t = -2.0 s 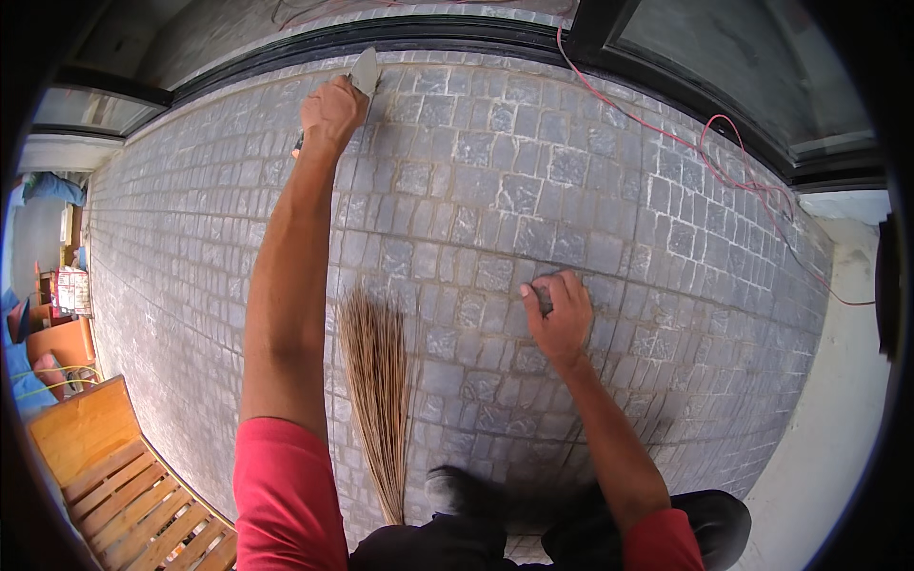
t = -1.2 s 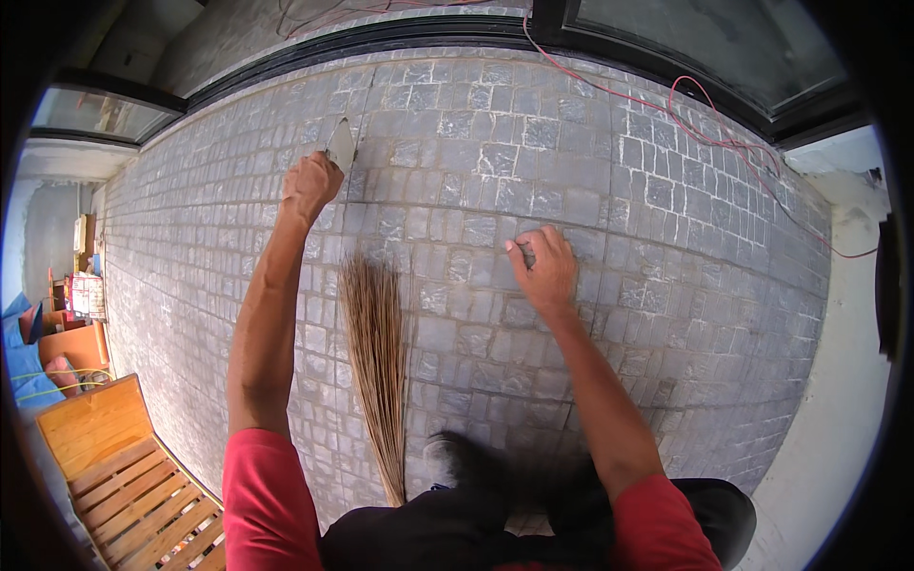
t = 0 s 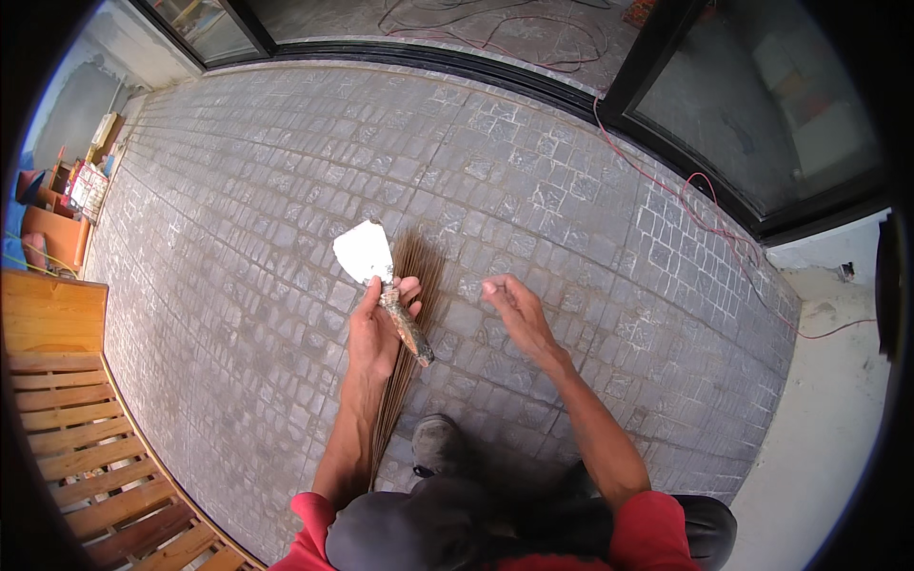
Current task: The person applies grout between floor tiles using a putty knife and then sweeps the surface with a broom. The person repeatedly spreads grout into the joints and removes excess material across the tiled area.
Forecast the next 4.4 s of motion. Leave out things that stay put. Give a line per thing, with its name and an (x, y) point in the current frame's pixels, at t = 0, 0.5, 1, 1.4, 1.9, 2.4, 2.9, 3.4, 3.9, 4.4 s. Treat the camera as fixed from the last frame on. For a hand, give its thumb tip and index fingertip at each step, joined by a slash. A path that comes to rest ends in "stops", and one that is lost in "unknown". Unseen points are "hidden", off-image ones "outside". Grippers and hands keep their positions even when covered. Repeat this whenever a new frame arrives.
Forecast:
metal putty knife: (380, 283) (470, 286) (497, 315) (471, 328) (543, 327) (684, 285) (679, 342) (669, 335) (635, 359) (611, 356)
stick broom with blue band: (401, 357) (405, 347) (243, 341) (365, 300) (269, 319) (277, 332) (446, 381) (322, 308) (308, 288) (479, 297)
left hand: (370, 278)/(396, 279) (408, 414)/(373, 393) (280, 383)/(268, 375) (352, 403)/(346, 404) (288, 414)/(294, 422) (308, 411)/(314, 420) (392, 424)/(378, 410) (325, 394)/(312, 384) (304, 337)/(294, 333) (429, 344)/(416, 320)
right hand: (485, 289)/(485, 287) (472, 319)/(478, 308) (513, 338)/(511, 340) (489, 351)/(504, 354) (585, 351)/(567, 321) (700, 336)/(706, 307) (684, 372)/(676, 372) (676, 364)/(667, 368) (644, 396)/(648, 390) (625, 391)/(630, 382)

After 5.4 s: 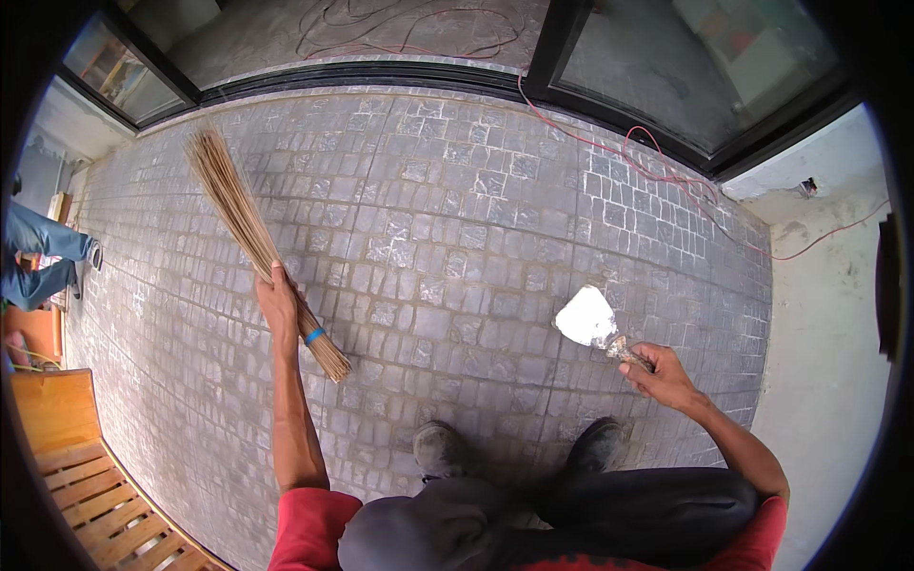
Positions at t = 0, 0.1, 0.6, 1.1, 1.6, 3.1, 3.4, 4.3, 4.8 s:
metal putty knife: (606, 337) (605, 338) (627, 307) (683, 302) (658, 326) (645, 213) (524, 192) (327, 198) (366, 110)
stick broom with blue band: (261, 254) (267, 252) (261, 288) (427, 307) (266, 245) (379, 216) (189, 299) (185, 325) (185, 325)
left hand: (271, 256)/(277, 273) (290, 265)/(294, 278) (284, 296)/(288, 306) (392, 356)/(377, 352) (319, 324)/(311, 333) (343, 265)/(321, 262) (203, 309)/(201, 324) (345, 198)/(353, 210) (368, 120)/(358, 121)
right hand: (621, 368)/(620, 365) (621, 368)/(621, 365) (643, 331)/(644, 338) (689, 333)/(683, 336) (666, 354)/(656, 352) (655, 251)/(650, 249) (543, 218)/(546, 219) (362, 259)/(372, 243) (430, 295)/(451, 246)

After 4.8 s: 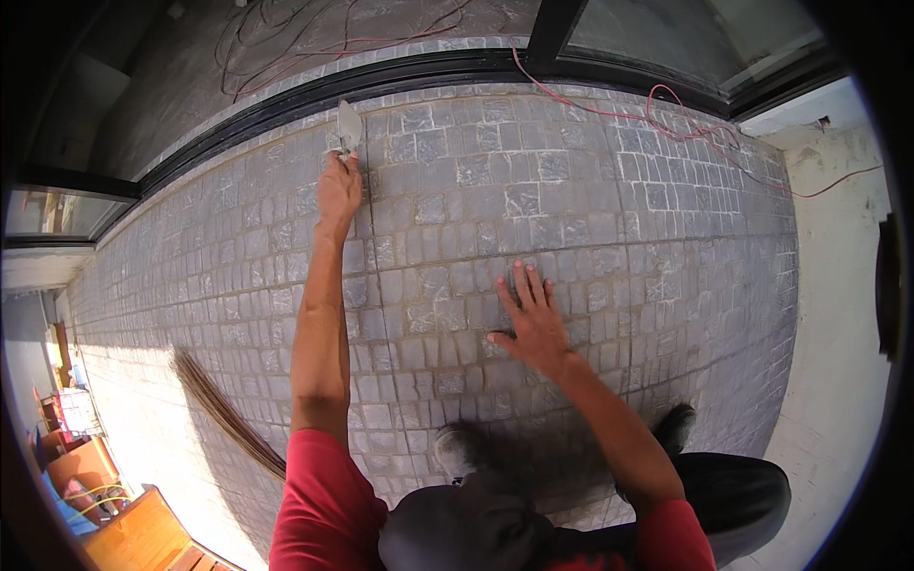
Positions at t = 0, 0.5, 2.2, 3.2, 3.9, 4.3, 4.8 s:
metal putty knife: (347, 140) (335, 138) (364, 345) (477, 483) (512, 425) (511, 417) (571, 334)
stick broom with blue band: (233, 420) (233, 420) (233, 420) (233, 420) (255, 430) (249, 447) (418, 395)
left hand: (355, 152)/(342, 155) (353, 149)/(346, 167) (366, 361)/(350, 366) (476, 497)/(487, 474) (313, 469)/(294, 482) (317, 495)/(315, 494) (421, 512)/(403, 502)
right hand: (493, 336)/(503, 280) (489, 332)/(498, 277) (697, 338)/(695, 303) (505, 526)/(470, 501) (537, 450)/(519, 445) (542, 433)/(529, 411) (597, 369)/(599, 340)

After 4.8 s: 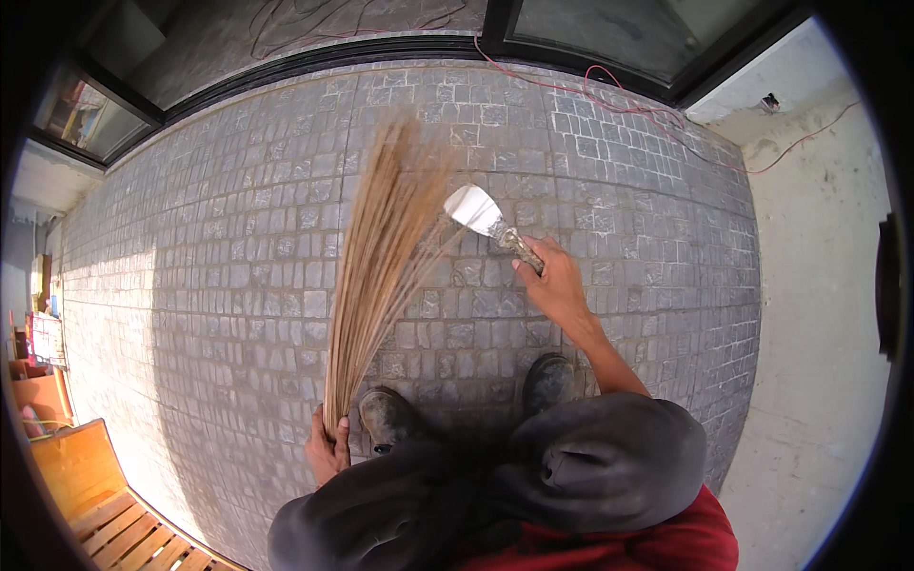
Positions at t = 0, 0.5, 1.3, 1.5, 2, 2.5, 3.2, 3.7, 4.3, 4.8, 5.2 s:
metal putty knife: (494, 226) (555, 261) (546, 263) (547, 263) (550, 261) (564, 264) (563, 258) (577, 236) (497, 304) (624, 355) (652, 366)
stick broom with blue band: (360, 300) (431, 294) (289, 307) (306, 304) (323, 208) (184, 294) (142, 277) (347, 360) (204, 329) (595, 265) (394, 273)
left hand: (339, 420)/(325, 409) (376, 398)/(358, 372) (290, 414)/(274, 404) (293, 386)/(287, 381) (321, 289)/(299, 266) (211, 312)/(210, 312) (157, 274)/(160, 284) (320, 439)/(305, 419) (231, 350)/(236, 360) (478, 287)/(479, 255) (319, 332)/(314, 312)
right hand: (521, 261)/(523, 237) (568, 269)/(546, 286) (564, 278)/(548, 294) (564, 278)/(546, 291) (566, 278)/(550, 291) (574, 277)/(555, 288) (577, 277)/(559, 287) (592, 256)/(562, 260) (500, 338)/(499, 341) (619, 375)/(597, 374) (646, 386)/(625, 382)

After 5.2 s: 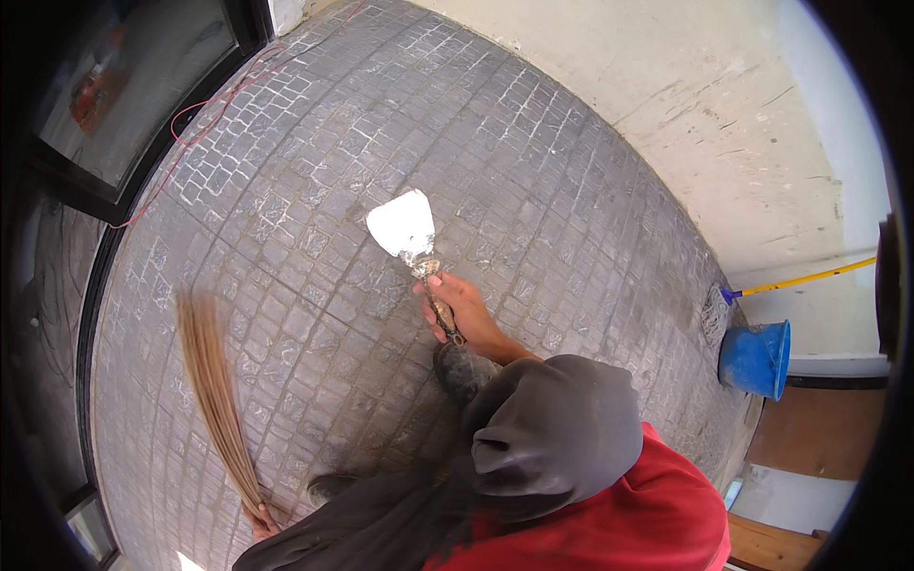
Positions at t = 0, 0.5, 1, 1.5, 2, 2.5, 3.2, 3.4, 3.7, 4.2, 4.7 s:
metal putty knife: (418, 254) (499, 191) (344, 196) (338, 213) (410, 132) (423, 133) (303, 335) (271, 415) (219, 490) (287, 354) (306, 326)
stick broom with blue band: (223, 428) hidden hidden hidden hidden hidden outside stops
left hand: (261, 493)/(249, 485) (277, 535)/(268, 534) (173, 433)/(173, 421) (346, 230)/(356, 240) (407, 143)/(389, 152) (420, 142)/(400, 148) (301, 359)/(289, 363) (269, 436)/(260, 438) (224, 505)/(218, 507) (285, 375)/(279, 375) (302, 340)/(296, 344)
right hand: (432, 276)/(416, 293) (492, 226)/(489, 213) (367, 275)/(378, 202) (431, 278)/(459, 218) (558, 252)/(582, 235) (559, 254)/(581, 236) (566, 247)/(583, 232) (567, 245)/(584, 231) (554, 238)/(571, 224) (383, 404)/(378, 400) (410, 443)/(411, 450)

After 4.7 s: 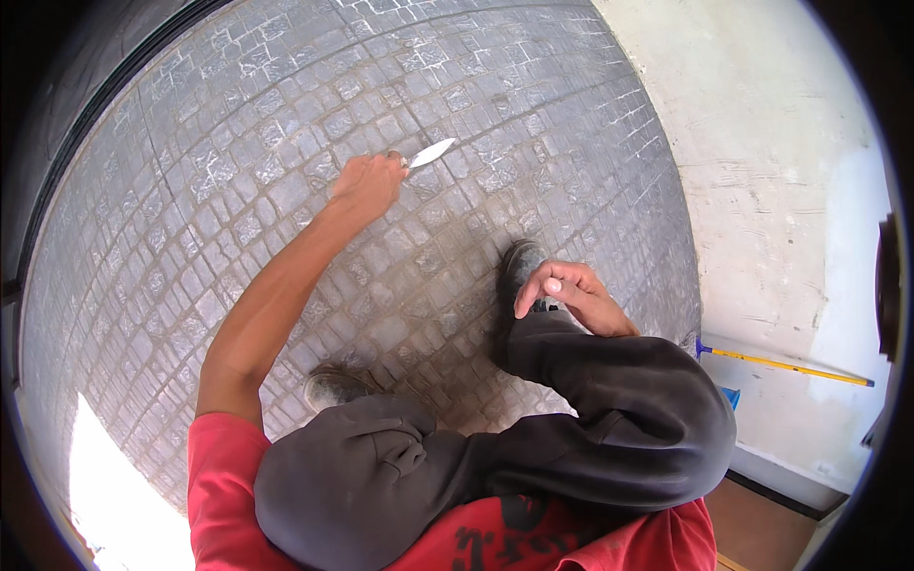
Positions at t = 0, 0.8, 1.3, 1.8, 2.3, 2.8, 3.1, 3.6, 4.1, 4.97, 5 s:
metal putty knife: (414, 161) (168, 379) (310, 280) (348, 245) (410, 170) (408, 174) (290, 262) (156, 408) (328, 287) (362, 219) (364, 218)
stick broom with blue band: (262, 487) (262, 487) (262, 487) (262, 487) (262, 487) (262, 487) (262, 487) (262, 487) (262, 487) (256, 520) (246, 524)
left hand: (404, 171)/(387, 175) (168, 396)/(161, 401) (304, 300)/(320, 308) (347, 269)/(339, 251) (401, 180)/(392, 174) (399, 193)/(394, 180) (287, 284)/(281, 272) (168, 423)/(168, 424) (323, 304)/(339, 281) (277, 496)/(276, 501) (277, 499)/(274, 505)
right hand: (541, 287)/(520, 303) (418, 360)/(402, 359) (394, 311)/(389, 327) (387, 337)/(379, 335) (400, 334)/(389, 326) (412, 322)/(400, 318) (407, 315)/(395, 311) (403, 327)/(389, 322) (363, 327)/(356, 323) (394, 252)/(397, 222) (394, 250)/(398, 221)

